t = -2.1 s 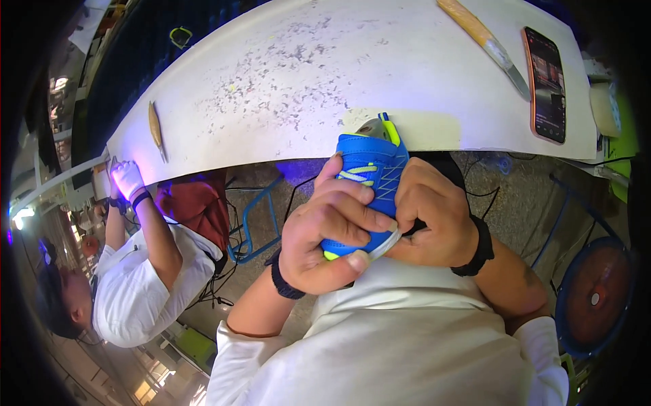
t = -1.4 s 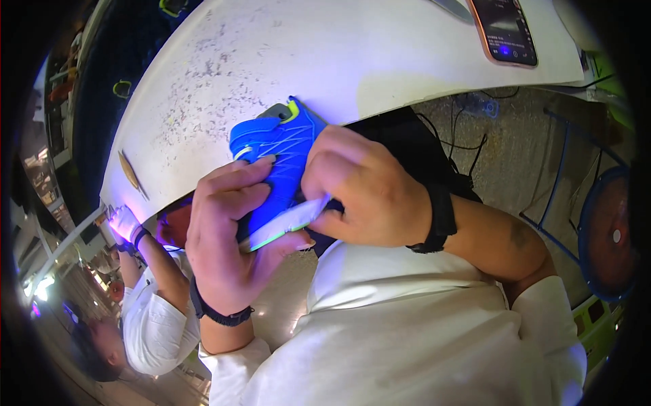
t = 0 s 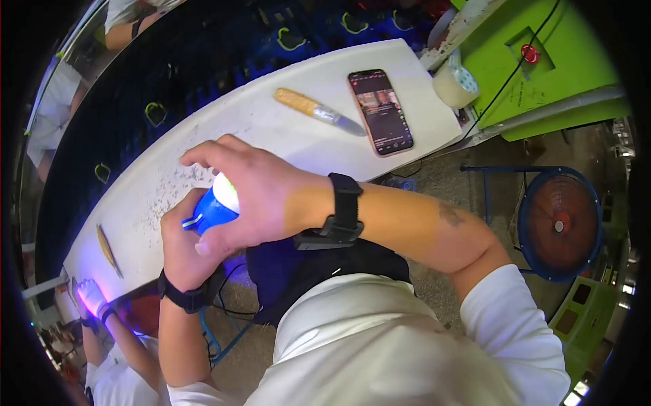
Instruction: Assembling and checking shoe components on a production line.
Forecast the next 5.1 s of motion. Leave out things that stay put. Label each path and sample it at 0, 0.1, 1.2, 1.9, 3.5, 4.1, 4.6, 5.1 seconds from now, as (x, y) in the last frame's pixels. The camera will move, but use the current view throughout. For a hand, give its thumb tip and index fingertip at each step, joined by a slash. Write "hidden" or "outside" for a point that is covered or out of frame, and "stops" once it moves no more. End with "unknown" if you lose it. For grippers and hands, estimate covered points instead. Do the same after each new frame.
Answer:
blue sneaker with white and lime sole: (216, 205) (215, 204) (234, 222) (226, 186) hidden hidden hidden hidden
blue shoe upper with lime laces: (351, 24) (351, 24) (351, 24) (351, 24) (351, 24) (271, 36) (237, 185) (242, 208)
left hand: (243, 232)/(220, 200) (243, 229)/(221, 199) (251, 239)/(227, 215) (250, 215)/(227, 164) (216, 220)/(191, 215) (225, 226)/(202, 214) (237, 222)/(218, 209) (264, 223)/(237, 198)
right hand: (210, 243)/(193, 165) (218, 245)/(192, 164) (246, 235)/(194, 180) (213, 170)/(204, 134) outside (271, 47)/(280, 27) unknown

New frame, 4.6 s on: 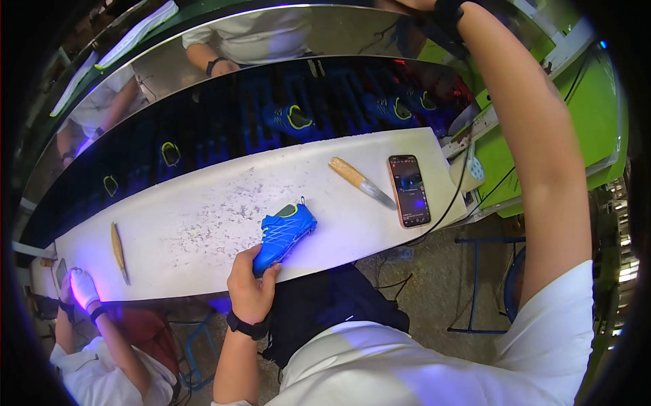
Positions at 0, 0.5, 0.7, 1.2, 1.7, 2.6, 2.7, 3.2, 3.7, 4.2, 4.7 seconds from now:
blue shoe upper with lime laces: (283, 233) (297, 255) (292, 252) (315, 253) (320, 255) (323, 277) (324, 278) (333, 261) (336, 254) (296, 282) (298, 290)
white and lime shoe sole: hidden outside (341, 6) (359, 288) (347, 284) (345, 309) (345, 310) (357, 295) (355, 277) (310, 302) (317, 317)
left hand: (273, 266)/(258, 251) (310, 270)/(293, 246) (309, 261)/(287, 236) (331, 261)/(309, 234) (346, 295)/(323, 289) (341, 316)/(320, 314) (341, 316)/(320, 314) (353, 299)/(337, 297) (359, 287)/(326, 287) (316, 316)/(287, 288) (338, 326)/(307, 299)
right hand: outside outside (392, 7)/outside (362, 285)/(353, 274) (345, 290)/(348, 278) (349, 315)/(358, 294) (349, 314)/(359, 295) (361, 279)/(338, 278) (360, 277)/(345, 269) (317, 307)/(325, 276) (323, 313)/(341, 292)

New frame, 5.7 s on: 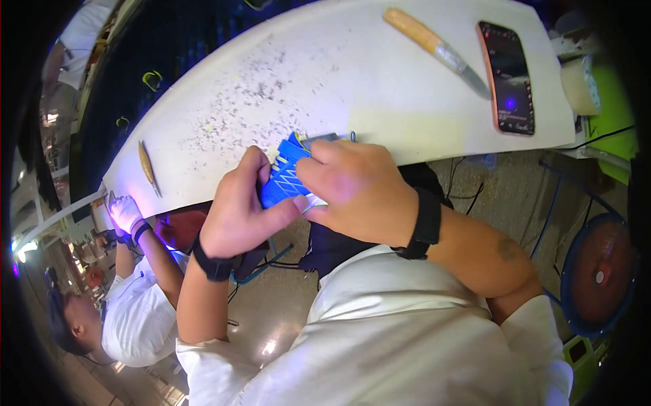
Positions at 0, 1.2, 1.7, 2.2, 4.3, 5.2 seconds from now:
blue shoe upper with lime laces: (290, 173) (263, 140) (275, 155) (334, 88) hidden hidden
white and lime shoe sole: (311, 203) (290, 102) (301, 126) (347, 48) hidden hidden
blue shoe upper with lime laces: outside outside outside outside outside (277, 74)
left hand: (298, 205)/(261, 180) (312, 160)/(289, 123) (325, 168)/(298, 135) (362, 131)/(336, 73) (282, 159)/(255, 152) (283, 190)/(210, 150)
right hand: (312, 201)/(318, 183) (281, 145)/(262, 117) (299, 159)/(260, 89) (308, 0)/(295, 31) unknown

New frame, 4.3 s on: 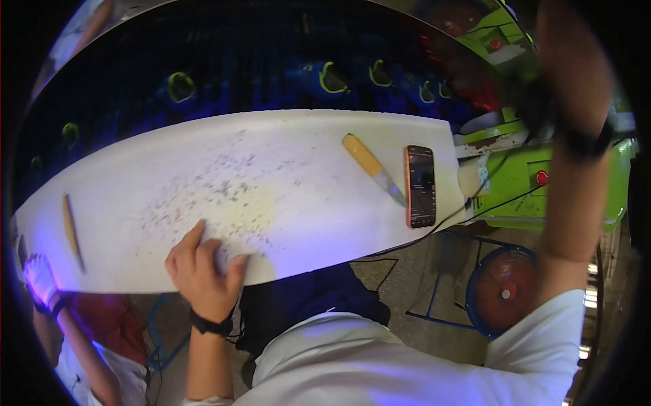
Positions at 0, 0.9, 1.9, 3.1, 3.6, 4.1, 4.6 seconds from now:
blue shoe upper with lime laces: (377, 74) (280, 183) (242, 224) (316, 277) (322, 280) (348, 258) (370, 238)
white and lime shoe sole: hidden hidden (409, 250) (356, 337) (356, 335) (382, 316) (390, 280)
left hand: (242, 255)/(212, 243) (277, 295)/(215, 257) (249, 266)/(249, 219) (347, 342)/(326, 339) (349, 336)/(328, 342) (369, 314)/(356, 313) (369, 288)/(362, 279)
right hand: outside (357, 162)/(335, 119) (421, 253)/(423, 236) (359, 347)/(376, 323) (358, 339)/(378, 322) (398, 306)/(365, 295) (403, 282)/(401, 265)

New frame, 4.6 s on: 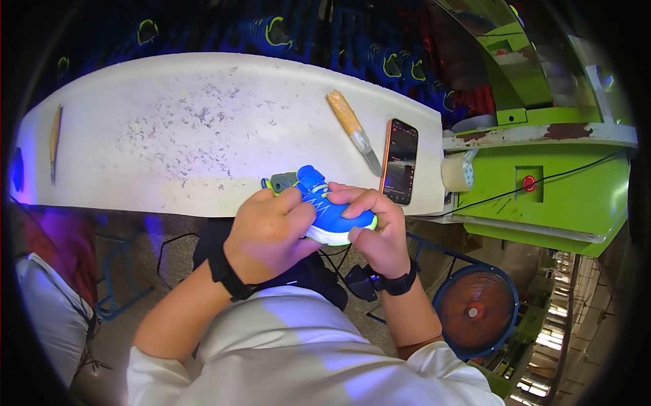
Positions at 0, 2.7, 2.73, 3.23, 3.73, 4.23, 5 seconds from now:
blue shoe upper with lime laces: (325, 206) (263, 168) (265, 165) (168, 178) (188, 181) (229, 170) (223, 216)
white and lime shoe sole: (334, 235) (300, 180) (301, 178) (188, 165) (227, 152) (245, 142) (224, 249)
left hand: (311, 245)/(302, 228) (263, 209)/(255, 135) (260, 207)/(250, 137) (201, 208)/(187, 175) (194, 202)/(185, 169) (250, 203)/(223, 163) (238, 256)/(206, 212)
right hand: (348, 240)/(346, 219) (362, 101)/(301, 105) (360, 101)/(295, 107) (189, 202)/(175, 171) (217, 167)/(218, 120) (236, 167)/(228, 105) (237, 240)/(238, 172)

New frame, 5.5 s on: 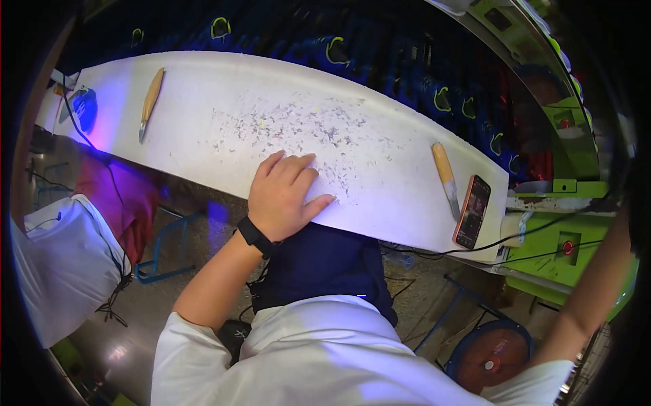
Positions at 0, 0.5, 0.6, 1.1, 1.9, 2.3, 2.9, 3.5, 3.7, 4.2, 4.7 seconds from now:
blue shoe upper with lime laces: (467, 108) (467, 108) (467, 108) (453, 102) (349, 215) (368, 202) (397, 226) (383, 252) (380, 255) (389, 259) (420, 247)
white and lime shoe sole: hidden hidden hidden hidden hidden (460, 238) (418, 274) (395, 298) (393, 301) (404, 298) (435, 276)
left hand: (321, 195)/(312, 172) (318, 198)/(310, 183) (318, 200)/(310, 184) (319, 204)/(311, 180) (354, 250)/(357, 214) (410, 225)/(393, 185) (411, 291)/(396, 264) (385, 305)/(369, 289) (385, 309)/(367, 292) (395, 300)/(376, 289) (415, 286)/(411, 264)

